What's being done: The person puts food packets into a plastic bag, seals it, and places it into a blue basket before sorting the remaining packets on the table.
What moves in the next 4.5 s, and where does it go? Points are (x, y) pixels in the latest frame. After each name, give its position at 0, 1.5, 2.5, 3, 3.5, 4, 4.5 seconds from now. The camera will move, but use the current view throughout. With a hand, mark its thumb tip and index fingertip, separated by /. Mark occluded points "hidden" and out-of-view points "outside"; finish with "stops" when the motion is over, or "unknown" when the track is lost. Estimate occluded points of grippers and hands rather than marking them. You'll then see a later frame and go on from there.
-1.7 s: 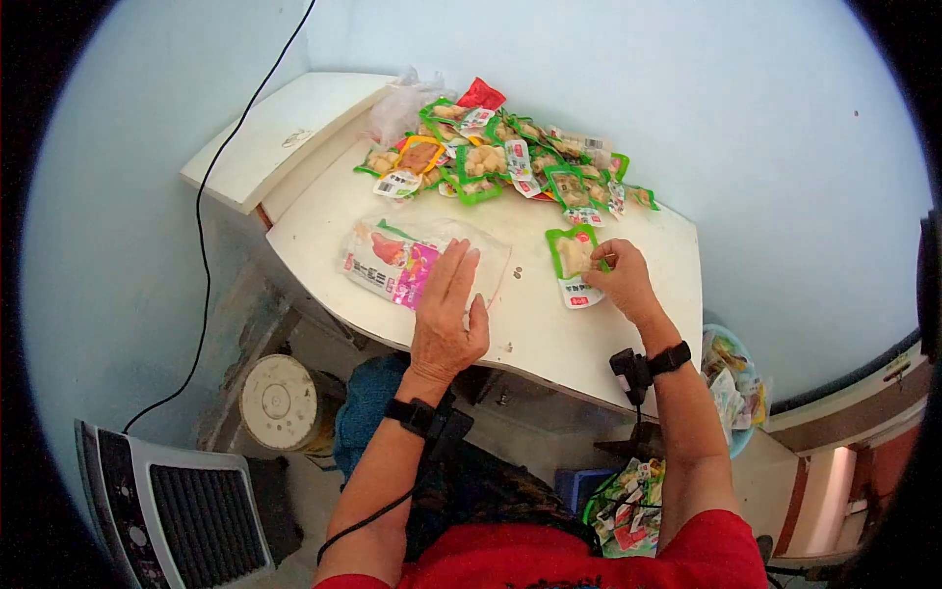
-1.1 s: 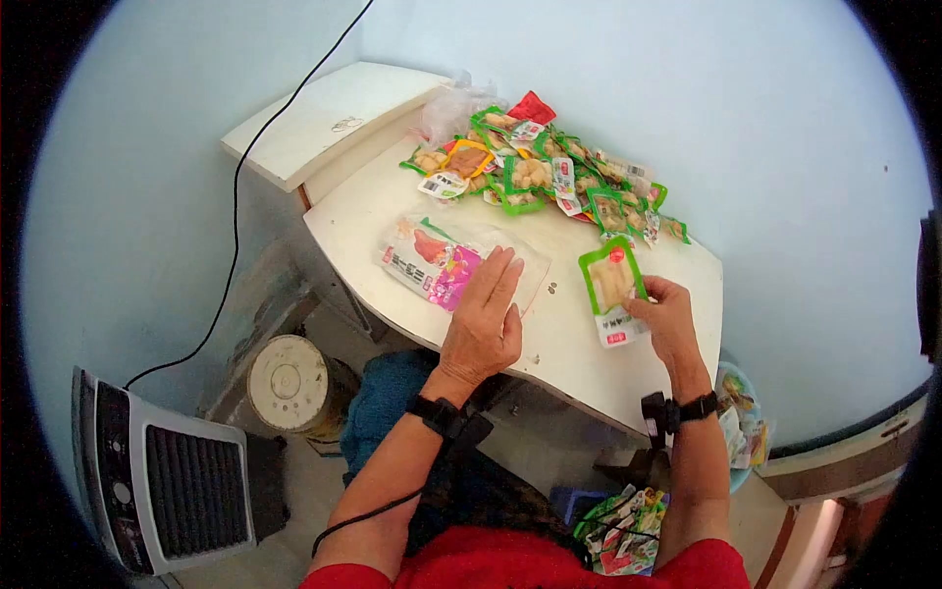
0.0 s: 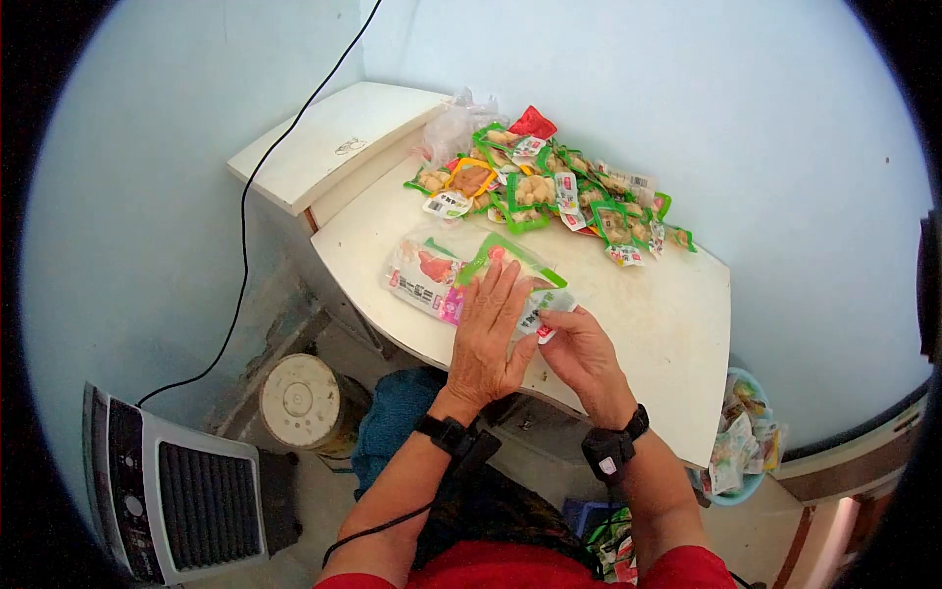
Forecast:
green packet of pale food strips: (515, 284) (490, 247) (496, 256) (493, 253) (480, 244) (473, 247) (469, 247)
left hand: (535, 334)/(526, 277) (532, 324)/(515, 271) (517, 311)/(506, 271) (501, 313)/(500, 272) (511, 317)/(522, 274) (511, 322)/(525, 275) (518, 321)/(533, 276)
right hand: (545, 309)/(536, 281) (527, 255)/(513, 250) (502, 278)/(501, 262) (501, 277)/(497, 265) (500, 276)/(489, 271) (501, 274)/(495, 273) (503, 276)/(497, 266)

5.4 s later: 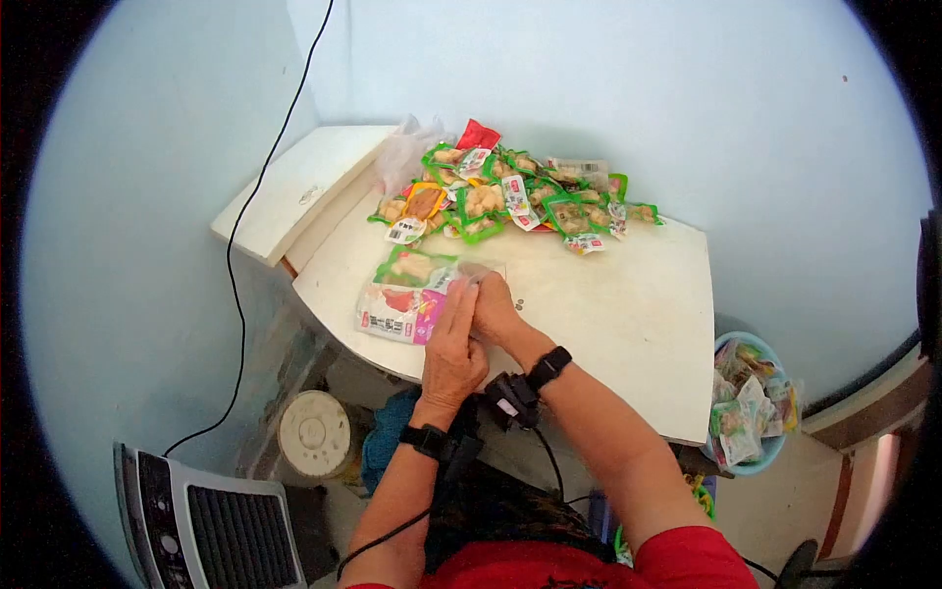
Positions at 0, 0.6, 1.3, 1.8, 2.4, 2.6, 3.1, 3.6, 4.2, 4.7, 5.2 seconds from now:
red food packet: hidden hidden hidden (548, 259) (548, 324) (540, 317) (525, 312) (568, 291) (500, 324) (491, 308) (431, 282)
green packet of brownish food with white label: (573, 222) (573, 222) (569, 233) (565, 241) (587, 269) stops
right hand: (458, 288)/(460, 282) (555, 245)/(554, 238) (541, 230)/(543, 231) (576, 269)/(576, 263) (567, 351)/(602, 345) (561, 356)/(580, 342) (546, 357)/(556, 314) (596, 317)/(604, 288) (540, 326)/(534, 313) (541, 312)/(532, 301) (485, 297)/(476, 287)

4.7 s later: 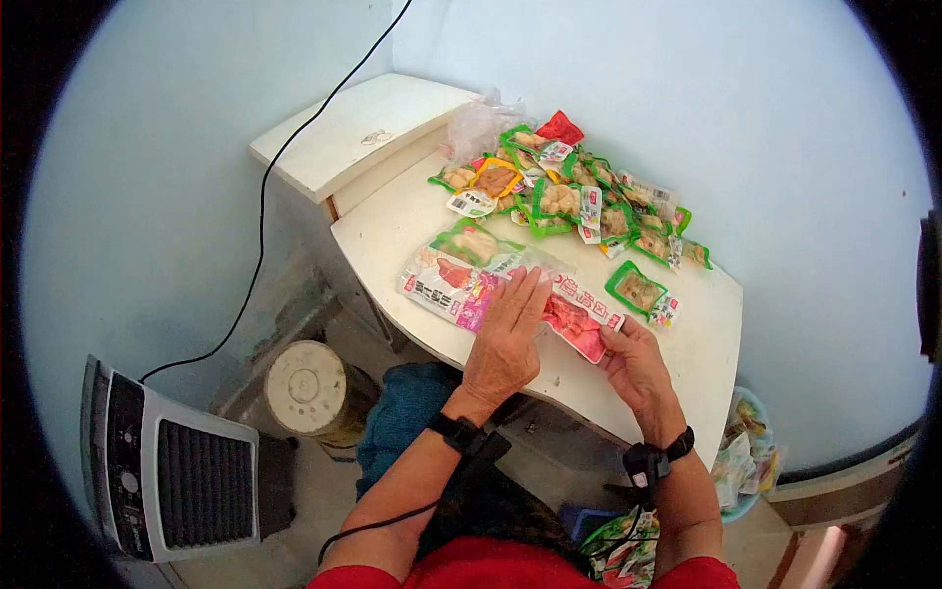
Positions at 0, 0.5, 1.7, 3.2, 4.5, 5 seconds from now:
clear zip bag with pink and white food packets: (477, 277) (481, 275) (483, 285) (439, 463) (434, 511) (422, 536)
red food packet: (573, 314) (516, 270) (484, 253) (476, 453) hidden hidden
left hand: (526, 327)/(544, 280) (528, 331)/(551, 285) (527, 365)/(538, 320) (302, 439)/(298, 434) (405, 488)/(396, 482) (395, 524)/(393, 520)
right hand: (603, 326)/(595, 313) (554, 297)/(545, 284) (577, 295)/(591, 273) (546, 397)/(544, 394) (466, 481)/(471, 472) (448, 530)/(453, 521)

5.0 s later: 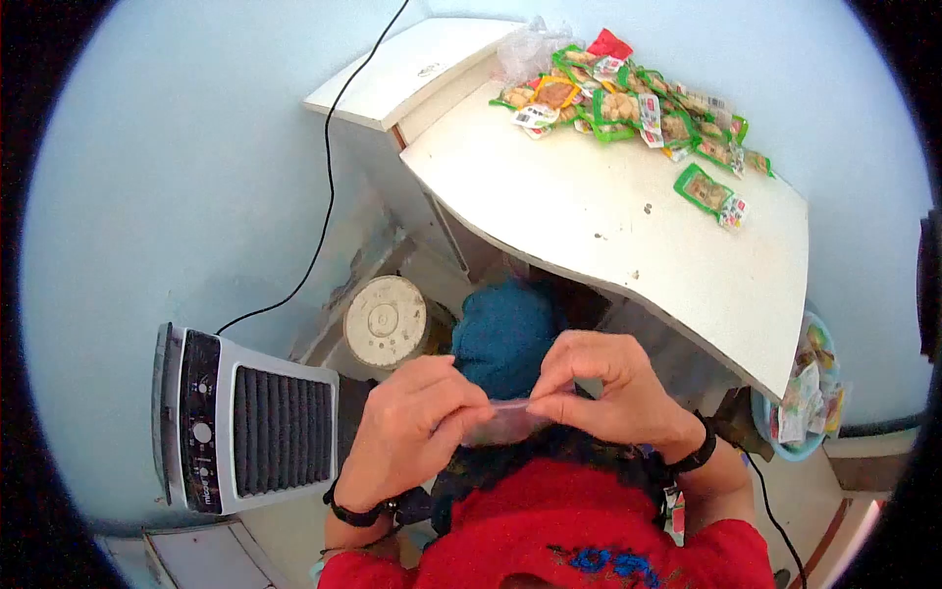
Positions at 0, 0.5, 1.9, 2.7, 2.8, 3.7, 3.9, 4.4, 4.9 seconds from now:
clear zip bag with pink and white food packets: (506, 421) (477, 420) (504, 424) (491, 434) (476, 431) (849, 313) (856, 373) (816, 421) (825, 414)
left hand: (478, 411)/(476, 406) (407, 414)/(398, 405) (476, 445)/(461, 432) (494, 411)/(489, 408) (489, 411)/(484, 408) (552, 368)/(550, 381) (562, 362)/(558, 377) (565, 343)/(558, 359) (539, 239)/(537, 257)
right hand: (534, 412)/(540, 401) (533, 414)/(537, 407) (530, 433)/(507, 373) (541, 433)/(539, 388) (545, 437)/(533, 378) (846, 348)/(846, 326) (854, 395)/(857, 390) (812, 442)/(810, 445) (841, 405)/(845, 401)

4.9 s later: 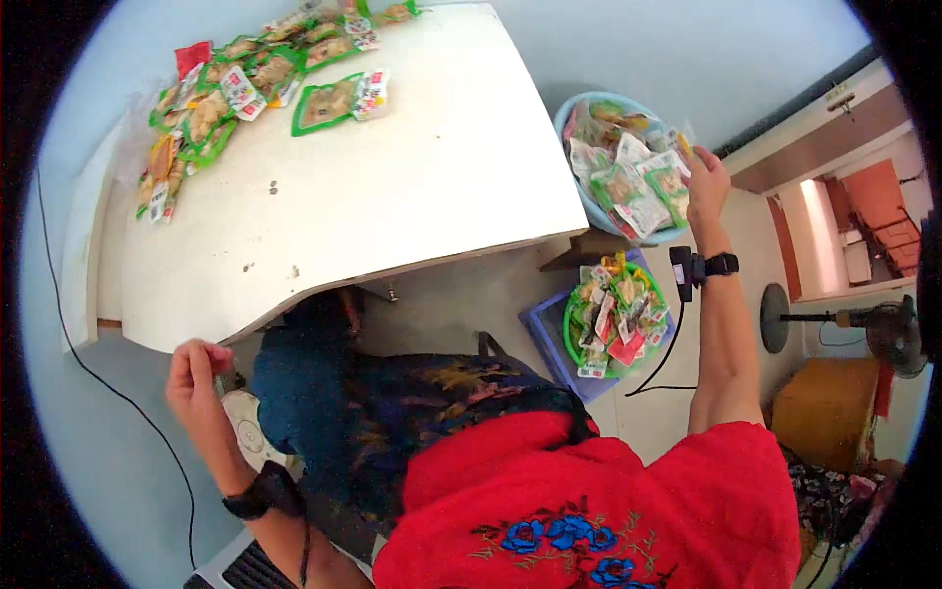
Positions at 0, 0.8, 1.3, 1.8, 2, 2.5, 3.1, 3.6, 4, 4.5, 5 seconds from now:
empty clear zip bag: hidden hidden (114, 157) (101, 147) (134, 194) (199, 242) (186, 281) (175, 283) (188, 280) (183, 296) (93, 387)
left hand: (196, 343)/(213, 351) (159, 282)/(169, 294) (157, 284)/(168, 295) (153, 286)/(164, 303) (154, 286)/(169, 301) (178, 293)/(189, 271) (133, 339)/(154, 333) (124, 351)/(144, 344) (143, 344)/(163, 343) (138, 361)/(156, 360) (61, 385)/(70, 396)
right hand: (689, 156)/(692, 148) (176, 114)/(187, 97) (121, 211)/(121, 193) (102, 137)/(110, 135) (154, 133)/(148, 140) (223, 159)/(212, 157) (210, 178)/(237, 166) (228, 196)/(241, 197) (221, 171)/(231, 185) (233, 221)/(235, 190) (220, 203)/(226, 206)

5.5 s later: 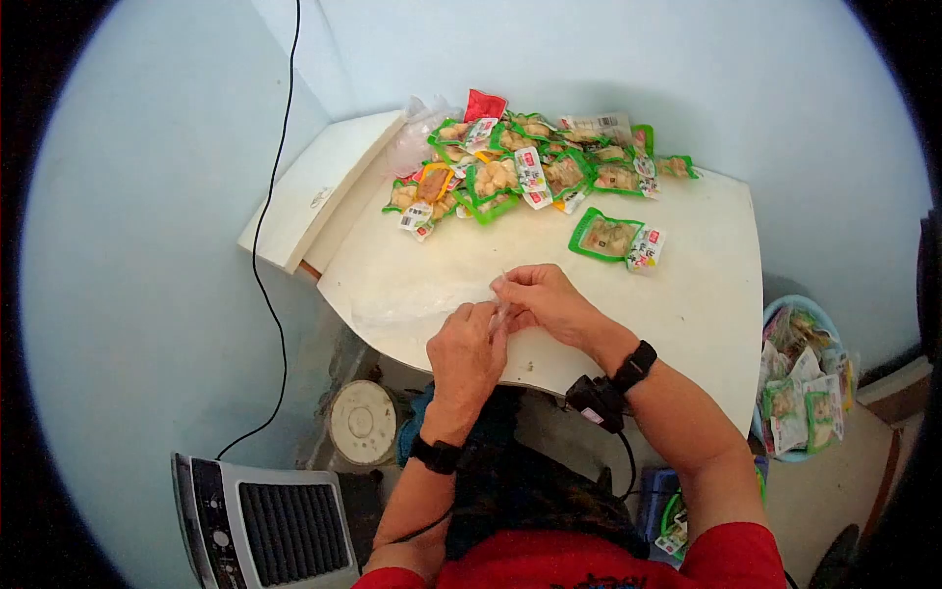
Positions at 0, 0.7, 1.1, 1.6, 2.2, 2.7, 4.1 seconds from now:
empty clear zip bag: (427, 300) (461, 289) (463, 298) (461, 289) (450, 288) stops
left hand: (502, 318)/(493, 309) (482, 324)/(471, 319) (430, 307)/(424, 299) (524, 323)/(509, 316) (495, 311)/(493, 313) (483, 308)/(478, 312) (459, 331)/(462, 285)
right hand: (494, 281)/(491, 296) (531, 249)/(531, 257) (524, 258)/(527, 263) (514, 260)/(524, 264) (500, 281)/(505, 268) (504, 288)/(503, 269) (496, 303)/(473, 277)

